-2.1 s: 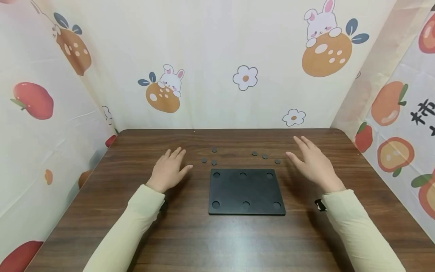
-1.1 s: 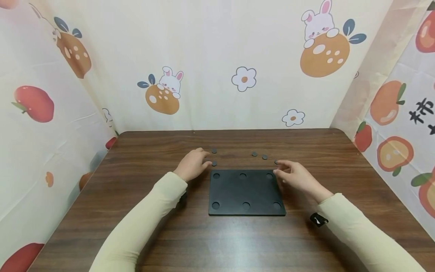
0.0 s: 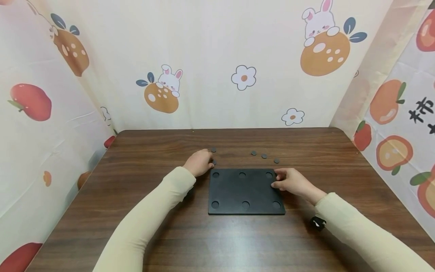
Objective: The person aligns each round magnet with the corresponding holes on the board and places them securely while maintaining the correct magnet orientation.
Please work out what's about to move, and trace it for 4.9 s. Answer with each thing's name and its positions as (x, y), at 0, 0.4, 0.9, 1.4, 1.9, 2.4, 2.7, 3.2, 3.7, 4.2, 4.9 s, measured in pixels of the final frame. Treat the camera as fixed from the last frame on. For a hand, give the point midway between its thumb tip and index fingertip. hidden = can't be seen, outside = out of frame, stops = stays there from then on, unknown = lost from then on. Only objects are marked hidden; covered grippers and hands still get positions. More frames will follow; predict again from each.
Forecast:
round black magnet: (214, 162) (214, 162) (212, 162) (212, 162) (213, 166) (215, 171) stops
left hand: (213, 166) (213, 166) (213, 166) (213, 167) (214, 168) (216, 174) stops

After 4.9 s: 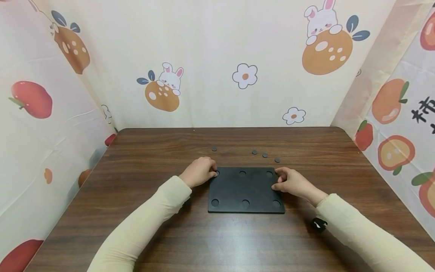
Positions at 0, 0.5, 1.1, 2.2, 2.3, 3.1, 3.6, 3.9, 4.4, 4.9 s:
round black magnet: hidden hidden (204, 159) (203, 159) (203, 159) (203, 159) (204, 161) (206, 164) (208, 167) (211, 174)
left hand: (217, 175) (214, 166) (206, 155) (204, 161) (204, 161) (203, 163) (205, 164) (206, 166) (209, 170) (212, 177)

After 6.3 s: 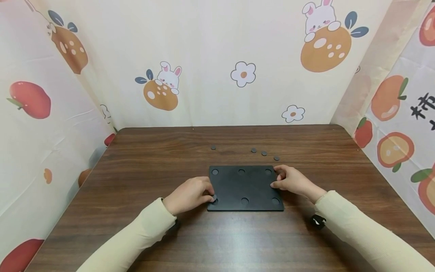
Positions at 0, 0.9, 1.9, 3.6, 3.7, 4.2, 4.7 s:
left hand: (214, 201) (214, 205) (215, 205) (214, 158) (213, 156) (213, 149) (214, 147)

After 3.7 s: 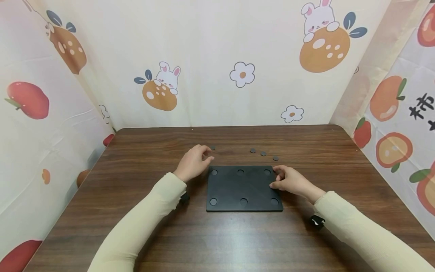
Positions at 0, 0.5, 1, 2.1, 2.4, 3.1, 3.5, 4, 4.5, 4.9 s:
round black magnet: (212, 147) (212, 147) (212, 147) (212, 147) (212, 148) (212, 149) (214, 150) (218, 153) (226, 157) (236, 163)
left hand: (212, 156) (212, 149) (213, 147) (214, 149) (213, 149) (213, 152) (215, 154) (219, 157) (228, 160) (237, 165)

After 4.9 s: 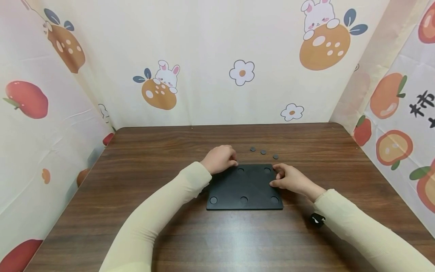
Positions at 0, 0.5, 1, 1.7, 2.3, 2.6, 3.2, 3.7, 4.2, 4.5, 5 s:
round black magnet: (236, 162) (242, 168) stops
left hand: (237, 164) (242, 170) (243, 171) (242, 173) (242, 173) (242, 173) (238, 165) (221, 165) (208, 171) (206, 176) (207, 180)

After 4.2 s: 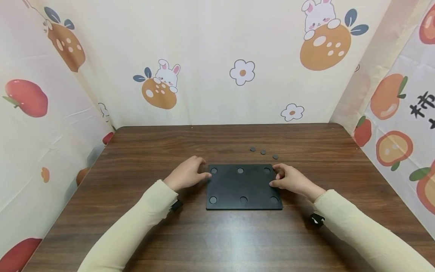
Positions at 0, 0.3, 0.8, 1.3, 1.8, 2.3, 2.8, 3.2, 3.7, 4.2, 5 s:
left hand: (208, 171) (205, 176) (207, 180) stops
right hand: (272, 176) (272, 176) (272, 176) (272, 176) (272, 176) (272, 175) (273, 167) (272, 154) (265, 147) (257, 145) (255, 148)

